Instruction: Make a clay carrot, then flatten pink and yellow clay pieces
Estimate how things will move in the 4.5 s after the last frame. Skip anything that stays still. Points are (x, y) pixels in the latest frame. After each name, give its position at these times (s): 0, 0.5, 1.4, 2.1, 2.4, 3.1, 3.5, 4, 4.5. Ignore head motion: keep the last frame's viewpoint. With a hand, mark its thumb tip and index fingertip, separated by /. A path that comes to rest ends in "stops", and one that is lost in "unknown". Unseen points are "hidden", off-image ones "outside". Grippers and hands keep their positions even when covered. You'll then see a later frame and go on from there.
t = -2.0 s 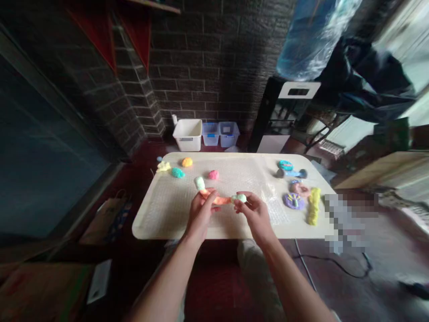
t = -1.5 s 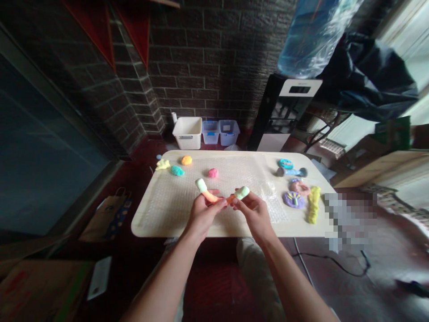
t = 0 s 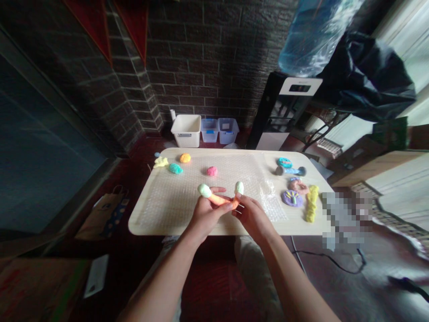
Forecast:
orange clay strip with pale green ends: (226, 203) (223, 199) (223, 200) (226, 204) (226, 208) (216, 201) (224, 204) (212, 209) (206, 211)
left hand: (234, 203)/(225, 191) (231, 200)/(222, 189) (233, 200)/(222, 193) (217, 189)/(216, 187) (223, 193)/(224, 189) (229, 196)/(226, 194) (221, 191)/(218, 182) (201, 184)/(206, 183) (196, 188)/(205, 186)
right hand: (237, 193)/(235, 203) (238, 193)/(233, 197) (234, 196)/(230, 200) (236, 194)/(233, 198) (232, 198)/(227, 199) (218, 209)/(219, 205) (216, 212)/(218, 198) (204, 220)/(210, 203) (201, 220)/(208, 216)

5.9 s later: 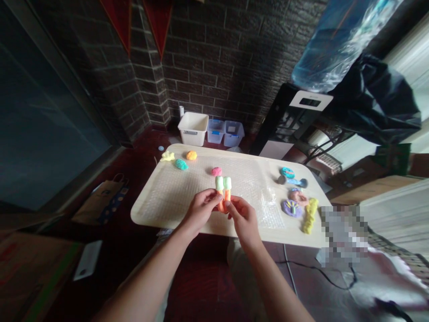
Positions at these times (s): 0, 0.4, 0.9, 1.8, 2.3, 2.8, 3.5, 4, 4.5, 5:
orange clay strip with pale green ends: (224, 199) (223, 199) (223, 204) (225, 208) (224, 211) (225, 206) (227, 206) (229, 204) stops
left hand: (226, 195)/(225, 197) (226, 197)/(225, 200) (229, 202)/(227, 204) (227, 196)/(228, 187) (226, 196)/(230, 195) (228, 196)/(230, 192) (228, 198)/(229, 194) (232, 206)/(230, 204) (230, 198)/(230, 203) (240, 212)/(230, 198)
right hand: (225, 200)/(223, 200) (225, 202)/(222, 201) (234, 197)/(233, 191) (232, 201)/(231, 192) (230, 203)/(229, 196) (232, 201)/(233, 193) (233, 201)/(231, 197) (239, 197)/(235, 194) (242, 196)/(239, 191) (234, 200)/(235, 194)

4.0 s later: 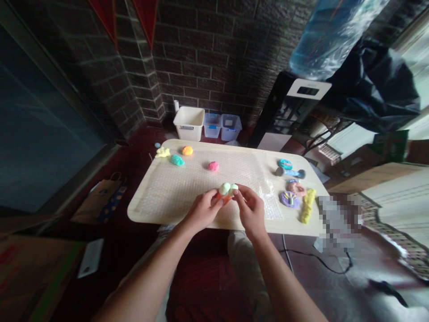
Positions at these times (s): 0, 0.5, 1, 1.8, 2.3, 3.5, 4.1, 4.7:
orange clay strip with pale green ends: (226, 198) (227, 199) (226, 196) (227, 192) (230, 192) (241, 192) (230, 190) (220, 197)
left hand: (229, 200)/(227, 197) (227, 192)/(227, 197) (236, 205)/(227, 192) (233, 198)/(231, 195) (236, 203)/(232, 203) (220, 188)/(220, 191) (224, 186)/(225, 194) (221, 194)/(223, 199)
right hand: (235, 190)/(232, 187) (238, 189)/(236, 184) (231, 194)/(232, 187) (234, 193)/(229, 188) (237, 191)/(231, 185) (246, 186)/(235, 186) (234, 183)/(224, 185) (224, 188)/(220, 198)

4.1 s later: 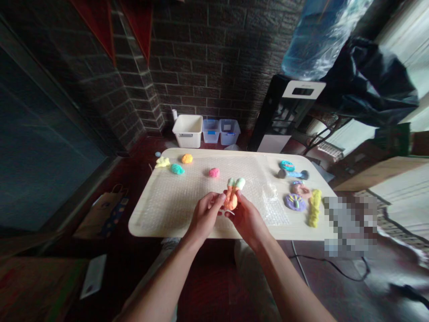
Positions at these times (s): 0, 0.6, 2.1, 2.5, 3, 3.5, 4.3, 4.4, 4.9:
orange clay strip with pale green ends: (232, 198) (222, 205) (227, 194) (223, 194) (221, 193) (202, 189) (178, 192) (176, 190) (179, 189)
left hand: (225, 194)/(227, 201) (223, 202)/(225, 207) (228, 196)/(220, 195) (224, 195)/(215, 195) (222, 193)/(217, 191) (199, 192)/(194, 183) (174, 192)/(175, 183) stops
right hand: (236, 190)/(226, 193) (226, 196)/(222, 207) (233, 199)/(239, 197) (226, 196)/(234, 197) (227, 193)/(229, 193) (207, 184)/(206, 183) (176, 196)/(184, 189) (176, 196)/(183, 191) (180, 191)/(184, 185)

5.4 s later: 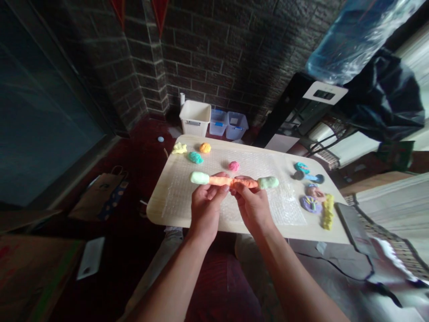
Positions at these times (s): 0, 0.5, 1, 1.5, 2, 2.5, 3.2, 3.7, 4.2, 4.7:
orange clay strip with pale green ends: (233, 182) (277, 193) (296, 198) (299, 196) (292, 195) (288, 196) (257, 187) (264, 202) (264, 201) (266, 206)
left hand: (231, 183)/(225, 174) (276, 194)/(266, 185) (295, 198)/(285, 190) (301, 199)/(287, 191) (292, 196)/(281, 189) (287, 201)/(278, 189) (263, 187)/(254, 177) (266, 200)/(266, 197) (269, 199)/(266, 198) (269, 203)/(267, 205)
right hand: (234, 181)/(237, 180) (278, 195)/(279, 196) (300, 201)/(298, 199) (302, 198)/(299, 195) (297, 201)/(295, 195) (291, 195)/(289, 194) (308, 193)/(280, 186) (266, 199)/(260, 201) (266, 199)/(263, 200) (269, 207)/(263, 204)

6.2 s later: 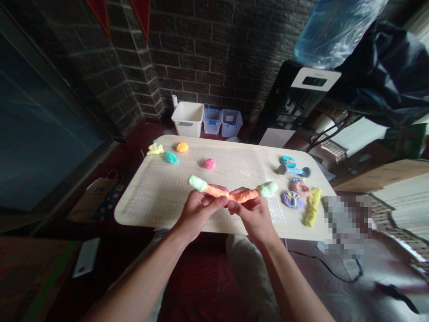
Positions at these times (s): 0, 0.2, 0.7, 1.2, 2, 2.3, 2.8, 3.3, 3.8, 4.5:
orange clay strip with pale green ends: (229, 196) (230, 193) (230, 193) (229, 192) (205, 184) (213, 194) (216, 193) (214, 192) (213, 196) (215, 199)
left hand: (227, 199)/(226, 191) (226, 198)/(224, 187) (220, 187)/(224, 184) (229, 195)/(224, 186) (206, 178)/(204, 175) (216, 190)/(213, 184) (216, 190)/(217, 188) (216, 190)/(215, 187) (212, 185)/(212, 181) (212, 186)/(214, 191)
right hand: (228, 203)/(231, 197) (230, 200)/(232, 191) (242, 191)/(236, 185) (230, 197)/(234, 192) (216, 204)/(222, 219) (213, 204)/(213, 192) (217, 199)/(217, 192) (214, 200)/(211, 194) (208, 202)/(210, 194) (211, 198)/(210, 196)

